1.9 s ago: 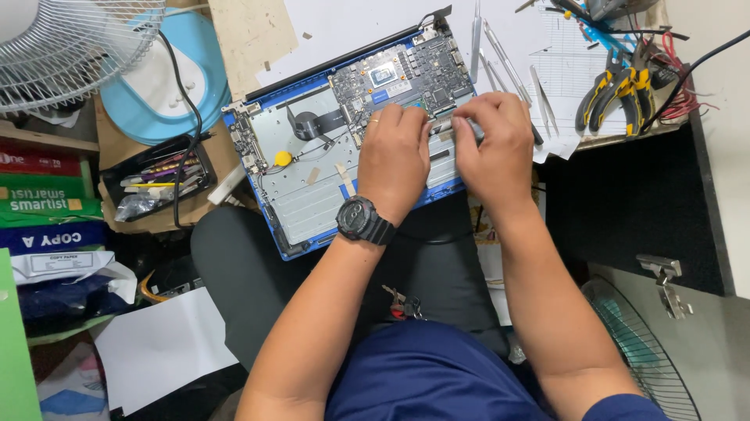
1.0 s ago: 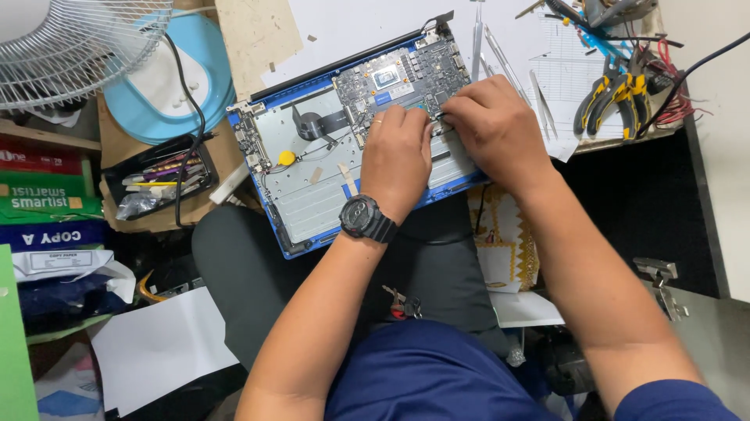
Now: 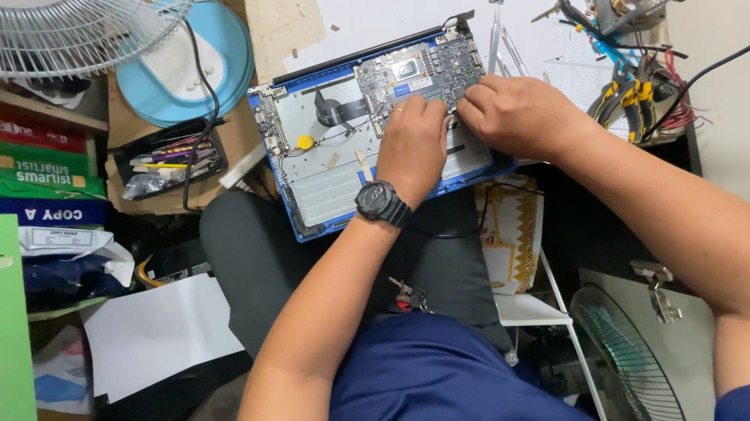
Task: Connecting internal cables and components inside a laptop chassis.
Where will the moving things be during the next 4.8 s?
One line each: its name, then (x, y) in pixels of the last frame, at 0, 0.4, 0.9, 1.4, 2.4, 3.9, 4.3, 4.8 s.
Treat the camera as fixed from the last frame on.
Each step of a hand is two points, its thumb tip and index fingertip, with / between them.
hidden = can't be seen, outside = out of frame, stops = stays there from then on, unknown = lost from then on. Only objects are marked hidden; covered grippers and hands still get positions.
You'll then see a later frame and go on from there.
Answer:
metal tweezers: (547, 80) (547, 80) (547, 80) (547, 80) (547, 80) (557, 71) (415, 152) (404, 144)
left hand: (448, 119)/(441, 116) (447, 120)/(443, 115) (450, 119)/(444, 115) (449, 125)/(457, 112) (370, 199)/(368, 185) (379, 153)/(378, 141) (378, 144)/(378, 130) (376, 139)/(377, 124)
right hand: (481, 118)/(480, 112) (479, 117)/(484, 117) (483, 134)/(467, 114) (499, 125)/(475, 103) (447, 152)/(442, 135) (565, 95)/(559, 81) (416, 155)/(419, 150) (402, 152)/(416, 143)

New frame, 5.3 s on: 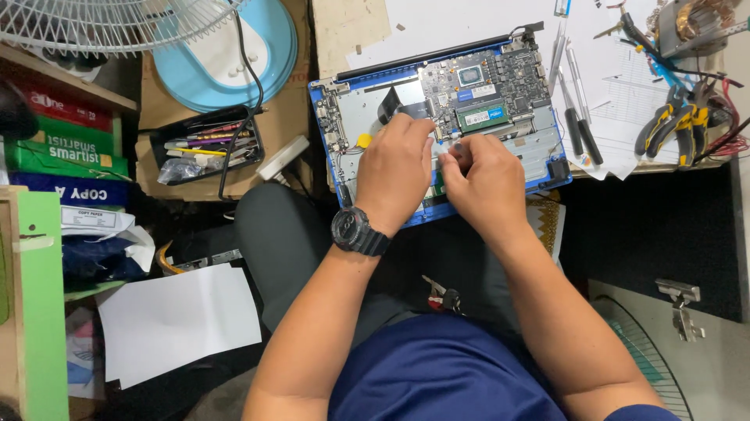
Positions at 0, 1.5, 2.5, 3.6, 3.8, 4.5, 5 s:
metal tweezers: (457, 150) (459, 157) (510, 124) (480, 130) (480, 131) (483, 127) (484, 126)
white ribbon cable with blue tip: (438, 150) (441, 152) (454, 150) stops
left hand: (431, 142)/(432, 130) (437, 146)/(438, 136) (421, 183)/(447, 147) stops
right hand: (444, 158)/(456, 154) (448, 156)/(452, 149) (520, 115)/(507, 113) (478, 136)/(487, 130) (478, 137)/(488, 131) (474, 135)/(488, 123) (475, 132)/(490, 120)

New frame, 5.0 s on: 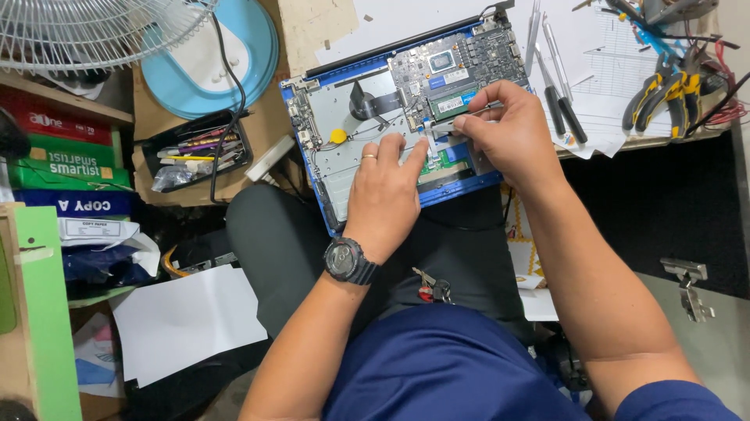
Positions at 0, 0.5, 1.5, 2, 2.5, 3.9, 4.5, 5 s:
metal tweezers: (465, 115) (466, 113) (469, 112) (469, 111) (470, 115) (458, 122) (443, 152) (443, 154)
left hand: (404, 179)/(424, 140) (406, 180)/(425, 141) (441, 172)/(439, 152) (446, 170)/(439, 148) (445, 171)/(439, 145) (442, 169)/(438, 142) (441, 173)/(437, 151) (449, 175)/(438, 150)
right hand: (456, 121)/(471, 107) (457, 120)/(472, 105) (457, 117)/(473, 101) (458, 117)/(473, 105) (485, 115)/(494, 107) (453, 126)/(454, 121) (455, 147)/(428, 134) (454, 150)/(426, 130)

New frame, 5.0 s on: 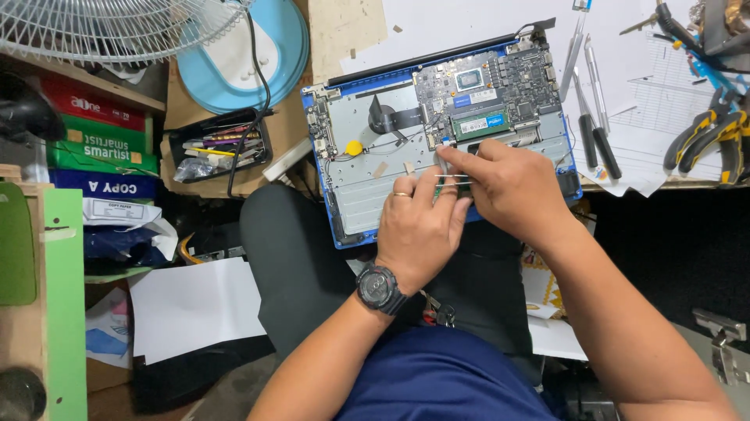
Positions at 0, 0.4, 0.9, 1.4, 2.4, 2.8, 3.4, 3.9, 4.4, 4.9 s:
metal tweezers: (459, 180) (459, 185) (460, 189) (460, 187) (461, 185) (462, 183) (473, 180) (495, 160) stops
left hand: (462, 203)/(454, 176) (469, 215)/(453, 172) (469, 215)/(453, 170) (468, 217)/(453, 173) (468, 216)/(453, 174) (467, 216)/(453, 174) (467, 216)/(455, 171) (437, 171)/(430, 164) (436, 153)/(432, 139) (437, 155)/(435, 144)
right hand: (472, 177)/(443, 154) (471, 174)/(443, 154) (472, 176)/(444, 154) (473, 174)/(445, 153) (475, 174)/(446, 150) (472, 174)/(446, 150) (469, 166)/(455, 144) (476, 155)/(482, 139) (475, 157)/(478, 142) (475, 158)/(476, 144)

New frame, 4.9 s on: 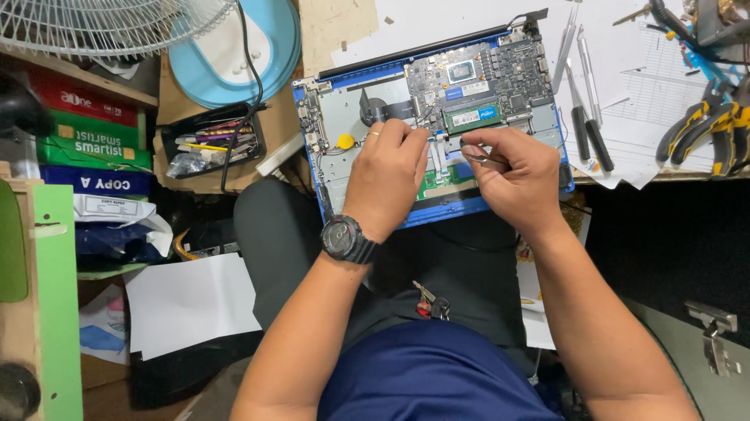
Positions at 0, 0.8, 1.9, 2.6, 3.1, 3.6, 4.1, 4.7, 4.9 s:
metal tweezers: (487, 159) (485, 162) (483, 160) (480, 145) (505, 126) (482, 180) (449, 192) (468, 169) (478, 144)
left hand: (429, 149)/(427, 138) (427, 154)/(424, 152) (418, 171)/(426, 144) (419, 159)/(422, 140) (427, 150)/(426, 148) (428, 138)/(427, 133) (426, 144)/(424, 133) (426, 139)/(426, 135) (421, 140)/(424, 134)
right hand: (468, 152)/(469, 137) (466, 153)/(467, 139) (468, 152)/(467, 139) (470, 153)/(472, 136) (491, 138)/(490, 137) (464, 170)/(464, 157) (446, 185)/(441, 157) (457, 182)/(468, 158) (469, 177)/(473, 158)

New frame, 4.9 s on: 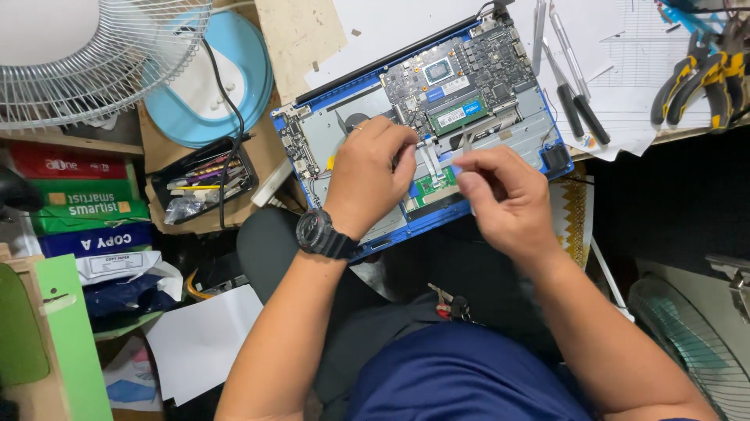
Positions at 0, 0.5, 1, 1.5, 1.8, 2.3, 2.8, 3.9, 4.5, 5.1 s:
metal tweezers: (466, 145) (481, 149) (461, 163) (458, 170) (456, 169) (451, 170) (451, 167) (455, 166) (497, 140) (507, 156)
left hand: (409, 150)/(411, 144) (417, 152)/(413, 148) (416, 151)/(411, 149) (417, 151)/(411, 148) (411, 151)/(408, 145) (412, 150)/(408, 146) (413, 150)/(408, 146) (408, 171)/(414, 159) (409, 150)/(418, 134) (411, 156)/(427, 143)
right hand: (463, 179)/(464, 160) (461, 159)/(457, 145) (443, 163)/(447, 152) (439, 165)/(444, 154) (438, 165)/(443, 154) (436, 165)/(440, 157) (436, 163)/(440, 153) (437, 162)/(441, 152) (471, 149)/(480, 133) (486, 156)/(477, 148)

